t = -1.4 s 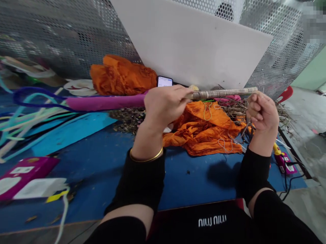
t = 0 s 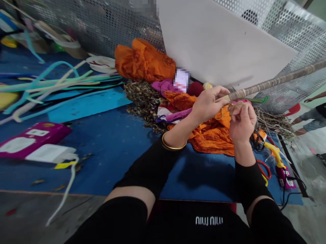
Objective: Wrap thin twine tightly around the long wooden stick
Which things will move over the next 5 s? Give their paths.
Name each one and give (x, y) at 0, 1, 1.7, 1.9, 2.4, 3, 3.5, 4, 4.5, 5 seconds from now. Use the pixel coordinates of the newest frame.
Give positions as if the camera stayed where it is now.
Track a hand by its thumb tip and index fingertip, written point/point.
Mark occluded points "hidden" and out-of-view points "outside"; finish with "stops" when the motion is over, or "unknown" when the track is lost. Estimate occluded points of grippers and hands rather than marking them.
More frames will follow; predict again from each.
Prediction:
long wooden stick with pink sleeve: (222, 100) (225, 107) (222, 111) (224, 111) (200, 98) (208, 92) (225, 94) (225, 103) (228, 105) (225, 107)
thin twine: (228, 112) (238, 124) (239, 127) (238, 126) (222, 111) (222, 108) (223, 110) (232, 115) (240, 106) (239, 127)
left hand: (228, 103)/(229, 97) (226, 109)/(227, 106) (228, 111)/(231, 108) (229, 112)/(230, 110) (211, 102)/(214, 99) (212, 97)/(214, 93) (228, 98)/(227, 97) (228, 109)/(231, 104) (229, 109)/(233, 106) (226, 109)/(229, 108)
right hand: (245, 106)/(234, 116) (245, 105)/(236, 112) (243, 100)/(237, 109) (244, 99)/(237, 108) (290, 104)/(286, 111) (263, 103)/(264, 102) (235, 105)/(230, 112) (253, 97)/(243, 110) (241, 104)/(228, 110) (247, 104)/(237, 111)

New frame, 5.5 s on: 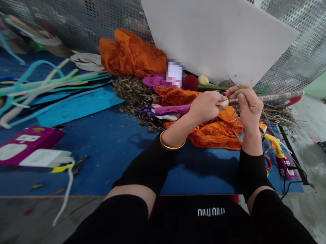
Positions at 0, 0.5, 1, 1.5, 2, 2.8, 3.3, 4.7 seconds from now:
long wooden stick with pink sleeve: (223, 103) (223, 105) (225, 106) (212, 96) (201, 87) (202, 89) (220, 84) (228, 97)
thin twine: (234, 115) (236, 117) (239, 117) (225, 105) (218, 102) (219, 102) (217, 102) (243, 94)
left hand: (224, 106)/(224, 106) (224, 107)/(226, 103) (226, 108)/(230, 101) (216, 98)/(221, 95) (203, 92)/(208, 86) (203, 93)/(209, 88) (223, 89)/(221, 85) (226, 101)/(230, 95)
right hand: (240, 93)/(230, 101) (240, 91)/(232, 100) (244, 89)/(235, 98) (265, 88)/(257, 97) (275, 99)/(272, 104) (277, 98)/(279, 101) (223, 94)/(221, 104) (247, 86)/(242, 92)

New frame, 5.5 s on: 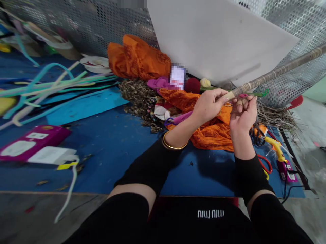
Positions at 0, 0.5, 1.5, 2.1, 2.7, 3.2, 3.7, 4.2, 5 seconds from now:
long wooden stick with pink sleeve: (227, 97) (227, 99) (222, 107) (220, 105) (194, 96) (206, 91) (216, 86) (221, 94) (222, 100)
thin twine: (242, 97) (240, 99) (235, 119) (237, 116) (218, 108) (219, 105) (217, 105) (223, 105) (230, 118)
left hand: (229, 98)/(231, 99) (228, 99)/(230, 97) (224, 108)/(226, 104) (222, 106)/(229, 104) (197, 97)/(198, 95) (207, 93)/(212, 89) (217, 88)/(220, 85) (223, 97)/(227, 98) (226, 99)/(223, 99)
right hand: (257, 93)/(246, 99) (246, 94)/(235, 100) (238, 94)/(232, 103) (244, 91)/(240, 101) (300, 97)/(292, 103) (270, 96)/(272, 95) (224, 98)/(220, 106) (244, 93)/(234, 105) (233, 98)/(224, 109)

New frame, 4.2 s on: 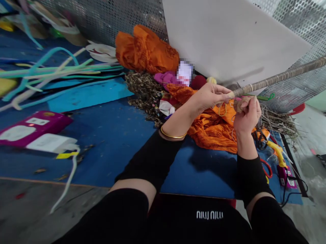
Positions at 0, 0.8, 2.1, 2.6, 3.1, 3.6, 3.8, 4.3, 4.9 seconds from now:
long wooden stick with pink sleeve: (230, 95) (230, 102) (226, 105) (201, 89) (213, 86) (226, 88) (233, 91) (231, 97) (232, 98)
thin twine: (232, 106) (238, 120) (240, 123) (224, 106) (224, 104) (226, 106) (228, 106) (235, 106) (245, 103)
left hand: (232, 98)/(235, 99) (233, 101)/(230, 101) (230, 108)/(235, 107) (207, 94)/(211, 91) (216, 91)/(219, 85) (231, 90)/(232, 87) (234, 94)/(237, 92) (232, 98)/(240, 91) (235, 98)/(234, 97)
right hand: (255, 96)/(242, 108) (245, 100)/(232, 111) (241, 94)/(236, 100) (301, 103)/(295, 109) (265, 99)/(270, 96) (242, 100)/(234, 107) (251, 109)/(236, 112) (250, 105)/(236, 116) (255, 100)/(242, 113)

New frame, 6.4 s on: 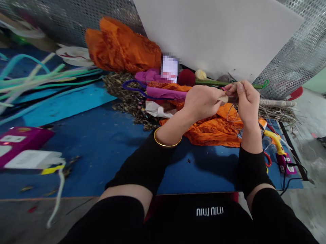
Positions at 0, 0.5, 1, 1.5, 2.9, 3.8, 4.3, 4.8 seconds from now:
long wooden stick with pink sleeve: (216, 98) (217, 100) (215, 96) (179, 86) (216, 85) (218, 91) (218, 97) (217, 97)
thin twine: (233, 114) (237, 115) (237, 113) (215, 102) (214, 100) (232, 106) (231, 111) (230, 112)
left hand: (220, 100)/(219, 100) (226, 102)/(231, 99) (221, 99)/(227, 99) (189, 87)/(191, 85) (220, 86)/(223, 80) (218, 93)/(219, 90) (220, 96)/(220, 94) (222, 98)/(226, 93)
right hand: (237, 81)/(230, 93) (244, 81)/(235, 94) (245, 78)/(240, 93) (286, 89)/(284, 97) (237, 86)/(232, 101) (246, 85)/(236, 96) (240, 85)/(234, 95) (236, 84)/(230, 92)

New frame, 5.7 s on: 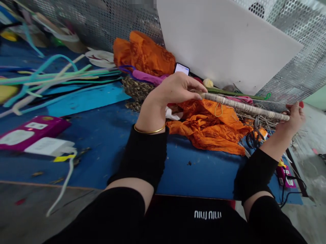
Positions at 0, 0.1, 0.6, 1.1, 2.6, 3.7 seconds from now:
long wooden stick with pink sleeve: (200, 95) (200, 94) (224, 96) (226, 92) (225, 103) (221, 103)
thin twine: (220, 108) (220, 107) (223, 109) (219, 107) (235, 118) (240, 116)
left hand: (201, 98)/(205, 95) (201, 97)/(205, 94) (226, 98)/(230, 94) (230, 94)/(229, 92) (229, 103)/(227, 101) (225, 104)/(228, 102)
right hand: (297, 97)/(292, 108) (294, 97)/(290, 109) (245, 95)/(243, 95) (239, 102)/(229, 110) (243, 97)/(236, 104) (252, 92)/(248, 103)

